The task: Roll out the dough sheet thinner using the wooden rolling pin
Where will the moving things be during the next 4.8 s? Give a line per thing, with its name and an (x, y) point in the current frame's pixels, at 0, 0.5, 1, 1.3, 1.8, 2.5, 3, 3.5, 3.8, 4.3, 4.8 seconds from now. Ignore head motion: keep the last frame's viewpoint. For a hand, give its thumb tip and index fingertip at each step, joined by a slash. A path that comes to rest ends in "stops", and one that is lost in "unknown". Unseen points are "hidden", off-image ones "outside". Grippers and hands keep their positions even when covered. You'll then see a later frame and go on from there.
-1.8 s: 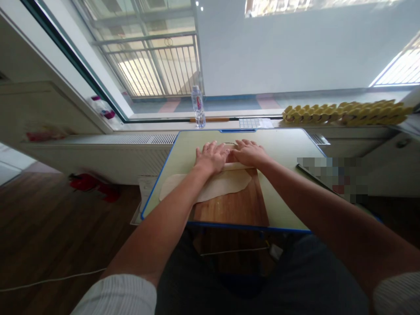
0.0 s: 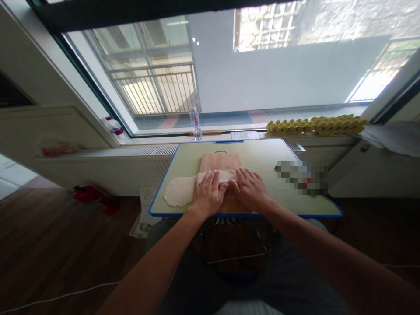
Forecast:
wooden rolling pin: (224, 183) (225, 170) (225, 182) (225, 177) (223, 171) (224, 181) (222, 169) (227, 187) (224, 174) (222, 170) (229, 187)
left hand: (225, 183)/(221, 171) (222, 159)/(218, 154) (227, 183)/(220, 170) (225, 174)/(220, 165) (221, 159)/(218, 154) (224, 184)/(218, 172) (219, 158)/(216, 154) (230, 197)/(223, 181) (224, 174)/(220, 165) (220, 158)/(216, 154) (228, 200)/(225, 183)
right hand: (231, 180)/(236, 169) (225, 158)/(228, 151) (231, 178)/(238, 166) (229, 171)/(233, 163) (225, 158)/(229, 152) (232, 176)/(236, 166) (224, 155)/(228, 150) (237, 189)/(239, 174) (230, 169)/(232, 160) (224, 157)/(227, 151) (239, 193)/(239, 178)

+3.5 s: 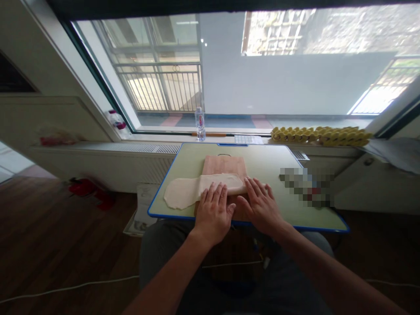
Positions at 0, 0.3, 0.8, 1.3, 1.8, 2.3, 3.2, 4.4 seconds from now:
wooden rolling pin: (230, 192) (227, 178) (225, 173) (232, 192) (233, 167) (229, 165) (242, 138) (241, 154)
pale dough sheet: (202, 186) (202, 186) (202, 186) (202, 186) (202, 186) (206, 184) (214, 172) (216, 173)
left hand: (233, 203)/(226, 185) (227, 178)/(223, 168) (224, 161)/(220, 157) (230, 206)/(228, 188) (197, 180)/(196, 171) (195, 181)/(201, 172) (204, 171)/(201, 169) (227, 209)/(234, 206)
right hand: (240, 195)/(243, 179) (234, 173)/(236, 164) (228, 160)/(231, 154) (242, 199)/(243, 183) (241, 180)/(242, 179) (232, 178)/(236, 176) (242, 155)/(244, 154) (239, 165)/(242, 166)

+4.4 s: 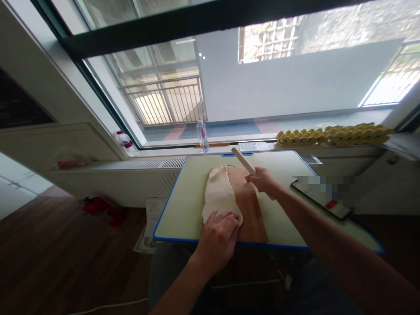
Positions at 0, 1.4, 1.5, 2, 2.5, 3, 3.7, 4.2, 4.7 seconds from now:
wooden rolling pin: (247, 165) (231, 160) (227, 161) (224, 165) (221, 164) (223, 159) (229, 158) (243, 155) (243, 159)
pale dough sheet: (220, 196) (229, 210) (229, 209) (229, 208) (229, 208) (227, 207) (230, 204) (233, 210) (233, 210)
left hand: (236, 230)/(244, 226) (232, 251)/(244, 247) (233, 250)/(244, 248) (232, 246)/(243, 244) (232, 248)/(243, 245) (231, 248)/(242, 245) (225, 240)/(225, 226) (228, 244)/(227, 226) (219, 211)/(217, 201)
right hand: (246, 177)/(249, 179) (232, 173)/(235, 169) (229, 173)/(231, 168) (226, 174)/(227, 173) (226, 175)/(226, 172) (228, 168)/(230, 168) (234, 165)/(235, 163) (244, 165)/(247, 163) (245, 169)/(248, 167)

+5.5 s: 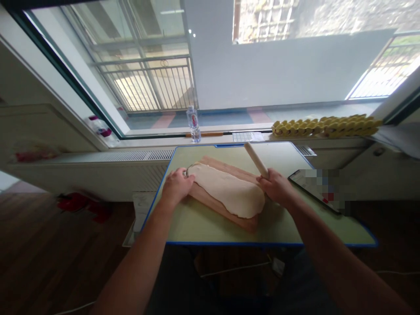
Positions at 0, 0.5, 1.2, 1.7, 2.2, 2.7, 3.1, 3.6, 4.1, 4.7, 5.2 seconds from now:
wooden rolling pin: (260, 166) (252, 165) (231, 194) (228, 196) (224, 189) (228, 196) (227, 195) (227, 192) (225, 188) stops
wooden cutting board: (226, 192) (230, 206) stops
left hand: (193, 174)/(187, 171) (197, 208)/(190, 198) (226, 214)/(226, 211) (219, 186)/(216, 178) (216, 179)/(214, 177) (219, 184)/(215, 178) (218, 179)/(215, 179) (219, 177)/(214, 179) (218, 173)/(214, 177) stops
right hand: (259, 178)/(261, 180) (257, 176)/(257, 175) (245, 198)/(237, 190) (235, 181)/(233, 174) (231, 176)/(230, 171) (235, 179)/(234, 173) (233, 176)/(233, 170) (233, 175)/(233, 169) (231, 171)/(231, 165) stops

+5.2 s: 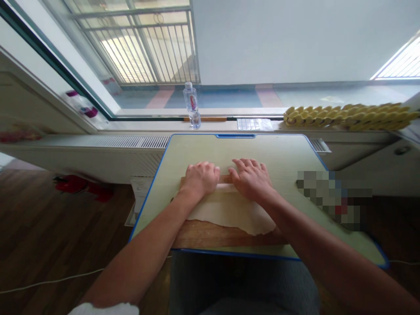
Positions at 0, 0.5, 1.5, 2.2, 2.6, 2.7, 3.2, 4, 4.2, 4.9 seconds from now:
wooden rolling pin: (224, 187) (224, 185) (224, 182) (225, 183) (226, 196) (226, 202) (228, 198) (229, 203) (231, 207) (230, 209)
left hand: (218, 169)/(213, 174) (218, 168)/(212, 173) (219, 161)/(213, 169) (221, 165)/(218, 162) (224, 191)/(222, 175) (224, 198)/(223, 180) (225, 180)/(221, 170) (226, 189)/(225, 174) (225, 193)/(224, 177) (226, 197)/(225, 180)
right hand: (232, 170)/(234, 161) (232, 168)/(234, 158) (231, 161)/(234, 153) (230, 166)/(233, 155) (234, 195)/(236, 178) (234, 199)/(236, 180) (239, 178)/(242, 166) (239, 189)/(241, 172) (239, 194)/(242, 176) (238, 199)/(242, 180)

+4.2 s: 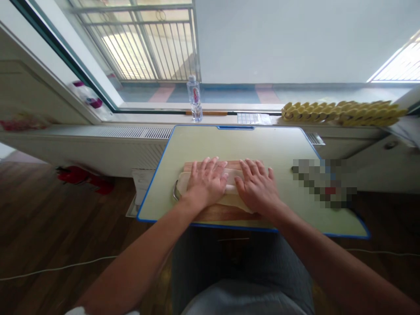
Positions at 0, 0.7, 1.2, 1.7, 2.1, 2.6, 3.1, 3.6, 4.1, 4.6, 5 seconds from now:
wooden rolling pin: (230, 188) (230, 189) (230, 191) (229, 207) (238, 205) (217, 196) (211, 186) (239, 168) (235, 161) (235, 166) (233, 173)
pale dough sheet: (229, 196) (229, 196) (229, 196) (229, 196) (229, 196) (226, 184) (230, 171) (238, 175) stops
left hand: (226, 175)/(225, 162) (226, 177)/(225, 164) (227, 180)/(225, 165) (227, 211)/(225, 190) (225, 210)/(228, 201) (207, 206)/(205, 197) (202, 196)/(202, 187) (242, 173)/(241, 166) (232, 171)/(229, 168) (240, 149)/(239, 145) (244, 161)/(243, 152)
right hand: (239, 176)/(241, 161) (237, 179)/(241, 164) (236, 183)/(241, 168) (237, 217)/(238, 195) (264, 179)/(268, 184) (260, 177)/(262, 181) (254, 149)/(253, 152) (253, 173)/(251, 171) (249, 154)/(252, 160) (247, 145)/(250, 138) (251, 159)/(252, 147)

